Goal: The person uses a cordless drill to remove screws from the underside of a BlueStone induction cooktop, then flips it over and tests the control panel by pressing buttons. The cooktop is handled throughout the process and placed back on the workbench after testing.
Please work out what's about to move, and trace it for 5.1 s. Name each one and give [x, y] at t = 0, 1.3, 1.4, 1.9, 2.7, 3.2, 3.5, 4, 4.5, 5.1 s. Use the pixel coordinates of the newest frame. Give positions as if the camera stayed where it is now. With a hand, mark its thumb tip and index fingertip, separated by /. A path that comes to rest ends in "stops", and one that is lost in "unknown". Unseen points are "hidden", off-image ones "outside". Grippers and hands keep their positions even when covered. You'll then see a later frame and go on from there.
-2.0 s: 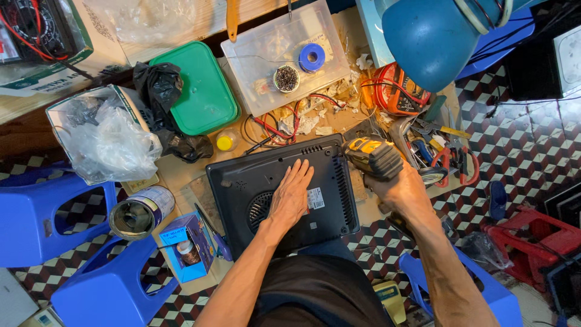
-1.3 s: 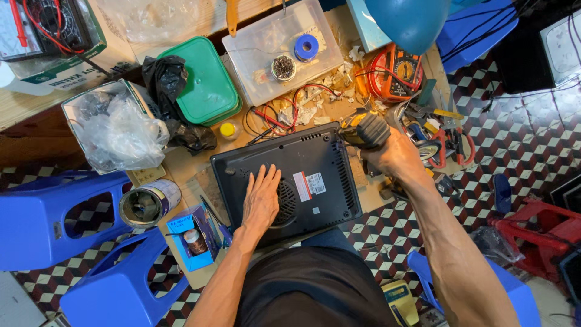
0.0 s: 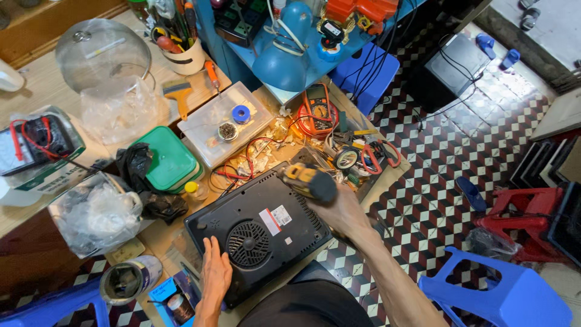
yellow and black cordless drill: [310, 184] [483, 231] [488, 197] [386, 135] [344, 136] [365, 167] stops
left hand: [225, 253]/[211, 235] [280, 258]/[285, 254] [280, 252]/[282, 248] [274, 242]/[271, 238] [252, 274]/[246, 272] [243, 238]/[239, 226] [270, 239]/[264, 211] [270, 250]/[267, 219] [272, 252]/[271, 222] [275, 249]/[273, 221]
right hand: [311, 206]/[318, 189] [438, 233]/[443, 220] [455, 203]/[462, 193] [378, 140]/[377, 142] [352, 145]/[358, 137] [351, 221]/[356, 212] [292, 263]/[298, 243] [280, 271]/[282, 257] [280, 273]/[283, 260] [278, 275]/[283, 264]

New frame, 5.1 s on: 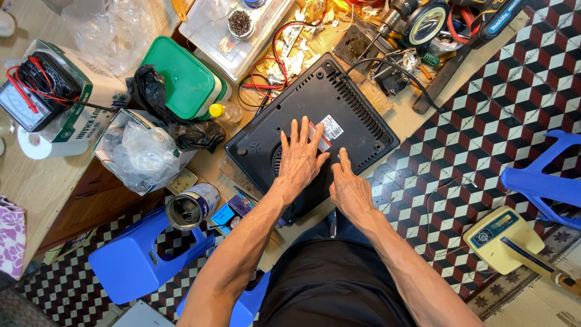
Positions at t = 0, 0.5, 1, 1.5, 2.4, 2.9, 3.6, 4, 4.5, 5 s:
left hand: [328, 155]/[321, 124] [332, 160]/[325, 126] [333, 160]/[327, 129] [333, 161]/[327, 129] [327, 159]/[326, 129] [320, 161]/[330, 136] stops

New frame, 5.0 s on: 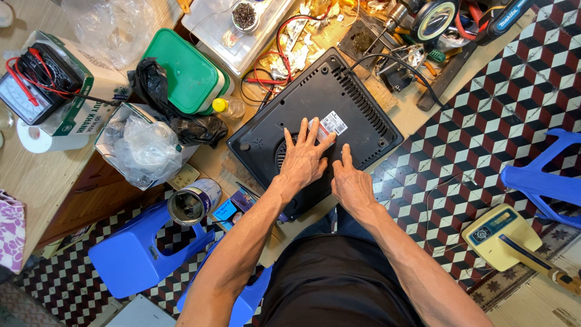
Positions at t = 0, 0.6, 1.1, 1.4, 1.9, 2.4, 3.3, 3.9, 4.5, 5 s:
black induction cooktop: [315, 133] [315, 133] [315, 133] [309, 135] [304, 143] [304, 145] [307, 139] [309, 131] [310, 131] [308, 127]
helping-hands magnifier stand: [414, 50] [414, 50] [414, 50] [414, 50] [414, 50] [414, 50] [440, 31] [415, 23] outside outside
left hand: [323, 161]/[334, 134] [324, 158]/[332, 129] [283, 175]/[269, 156] [266, 185]/[248, 175] [275, 191]/[256, 191] [276, 188]/[258, 191] [274, 175]/[258, 174] [273, 168]/[253, 165] [275, 168]/[252, 165] [271, 162]/[249, 163]
right hand: [337, 178]/[341, 170] [339, 176]/[342, 165] [349, 144]/[348, 136] [355, 69]/[356, 66] [347, 51]/[346, 61] [349, 62]/[346, 66] [433, 43]/[430, 54] [411, 58]/[413, 32] outside outside

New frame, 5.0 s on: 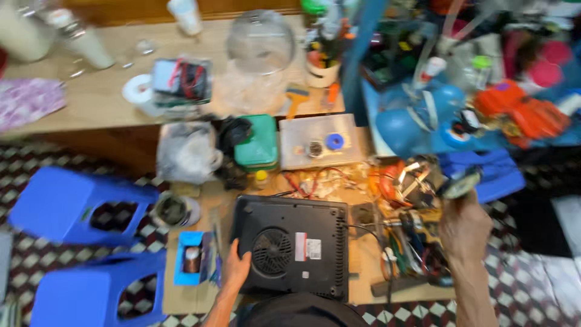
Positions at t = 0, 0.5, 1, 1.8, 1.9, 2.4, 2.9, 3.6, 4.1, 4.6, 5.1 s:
black induction cooktop: [290, 248] [287, 245] [288, 245] [288, 256] [288, 255] [287, 269] [291, 278] [299, 223] [304, 210] [299, 235] [295, 245]
helping-hands magnifier stand: [431, 184] [268, 132] [250, 137] stops
left hand: [249, 251]/[235, 236] [252, 253]/[233, 238] [243, 252]/[232, 238] [241, 250]/[228, 247] [239, 254]/[227, 252] [240, 264]/[223, 265] [230, 267]/[220, 259] [226, 244]/[227, 230] [236, 228]/[234, 225] [241, 252]/[225, 222] [229, 245]/[212, 230]
right hand: [449, 193]/[451, 190] [274, 133]/[278, 134] [262, 133]/[269, 122] [353, 276]/[354, 283] [349, 278]/[352, 286] [343, 294]/[349, 300] [361, 297]/[369, 294] [392, 231]/[380, 225] [393, 223]/[378, 211] [396, 253]/[380, 238] [392, 268]/[380, 249]

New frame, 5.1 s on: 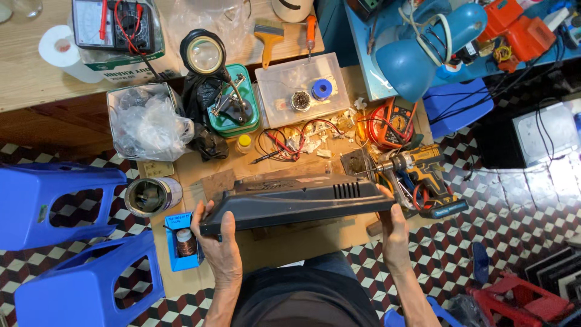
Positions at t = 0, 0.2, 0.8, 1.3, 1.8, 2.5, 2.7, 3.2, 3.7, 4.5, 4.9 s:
black induction cooktop: [298, 203] [294, 201] [286, 202] [285, 203] [283, 204] [279, 202] [273, 201] [259, 207] [280, 194] [287, 202] [282, 207]
small wad of white tissue: hidden hidden hidden [326, 138] [319, 139] [350, 199] [318, 200] [280, 208] [205, 199] [307, 203] [352, 205]
left hand: [228, 216]/[202, 203] [214, 204]/[192, 196] [205, 204]/[182, 195] [208, 209]/[185, 197] [205, 208]/[183, 196] [205, 201]/[187, 191] [205, 199]/[186, 191] [200, 206]/[184, 195] [188, 200]/[181, 187] [191, 205]/[185, 194] [193, 218]/[190, 199]
right hand: [396, 207]/[380, 190] [394, 198]/[375, 189] [300, 147]/[300, 139] [329, 144]/[325, 139] [316, 140]/[313, 132] [363, 208]/[350, 202] [329, 207]/[317, 202] [292, 213]/[277, 211] [220, 200]/[207, 196] [256, 197]/[241, 189] [365, 211]/[358, 202]

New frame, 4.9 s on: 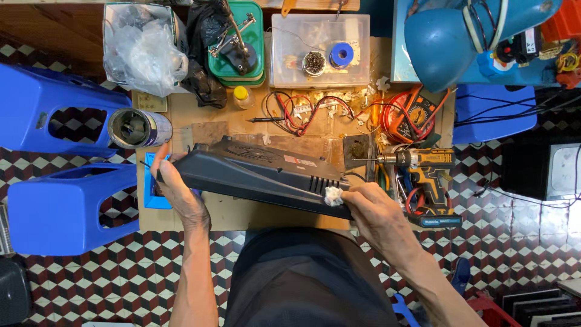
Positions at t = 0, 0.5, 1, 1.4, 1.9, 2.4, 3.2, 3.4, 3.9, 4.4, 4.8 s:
black induction cooktop: [261, 177] [258, 184] [259, 198] [259, 208] [257, 209] [257, 213] stops
small wad of white tissue: [333, 195] [330, 206] [346, 218] [333, 190] [339, 239] [337, 170] [282, 167] [249, 160] [243, 163] [280, 180] [283, 195]
left hand: [160, 165]/[166, 144] [158, 179]/[163, 157] [207, 194]/[220, 188] [223, 215]/[229, 209] [221, 222]/[226, 217] [225, 228]/[221, 226] [236, 249]/[234, 247] [237, 247]/[239, 246] stops
right hand: [345, 204]/[339, 193] [335, 213]/[347, 210] [350, 220]/[346, 215] [333, 189]/[334, 185] [341, 246]/[342, 240] [344, 175]/[343, 174] [288, 165]/[279, 164] [256, 158]/[247, 158] [248, 162]/[244, 158] [282, 184]/[281, 179] [286, 194]/[285, 189]

